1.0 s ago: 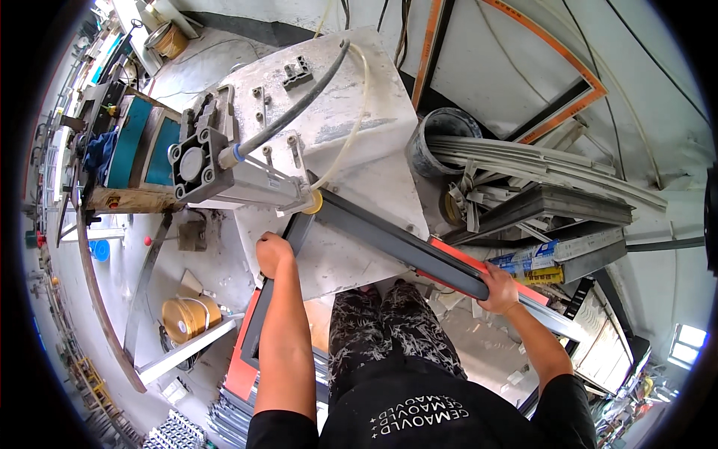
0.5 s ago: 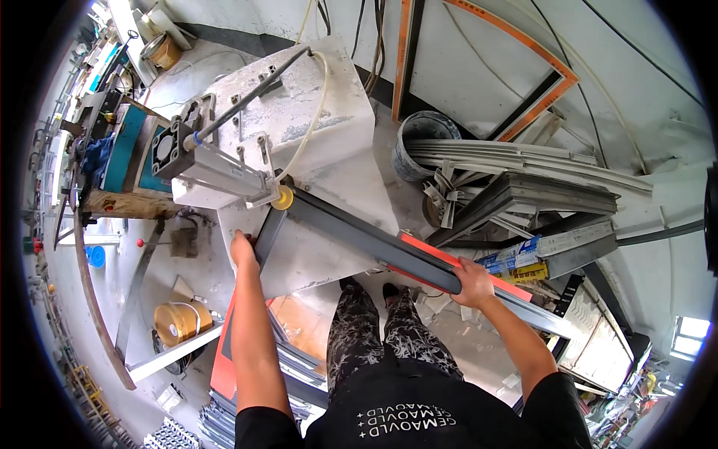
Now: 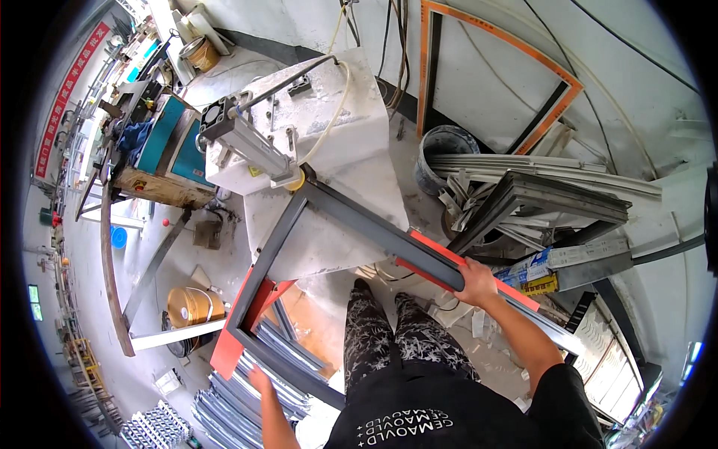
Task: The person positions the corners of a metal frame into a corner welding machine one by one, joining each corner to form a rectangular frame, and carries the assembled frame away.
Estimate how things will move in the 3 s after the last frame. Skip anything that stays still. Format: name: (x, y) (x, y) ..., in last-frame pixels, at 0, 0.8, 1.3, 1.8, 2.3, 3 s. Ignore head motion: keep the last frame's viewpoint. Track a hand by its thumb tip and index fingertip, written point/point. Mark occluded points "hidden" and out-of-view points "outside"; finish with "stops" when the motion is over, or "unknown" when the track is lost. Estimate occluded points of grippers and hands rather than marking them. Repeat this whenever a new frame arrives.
dark gray rectangular metal frame: (337, 205) (336, 201) (327, 209) (268, 268) (197, 356) (219, 444)
left hand: (247, 370)/(253, 375) (329, 390)/(340, 392) (340, 398)/(350, 397) (336, 424)/(344, 421) outside/(343, 446) outside
right hand: (448, 293)/(451, 268) (456, 286)/(460, 263) (488, 304)/(492, 292) (466, 335)/(466, 317) (383, 341)/(373, 320) (286, 407)/(273, 397)

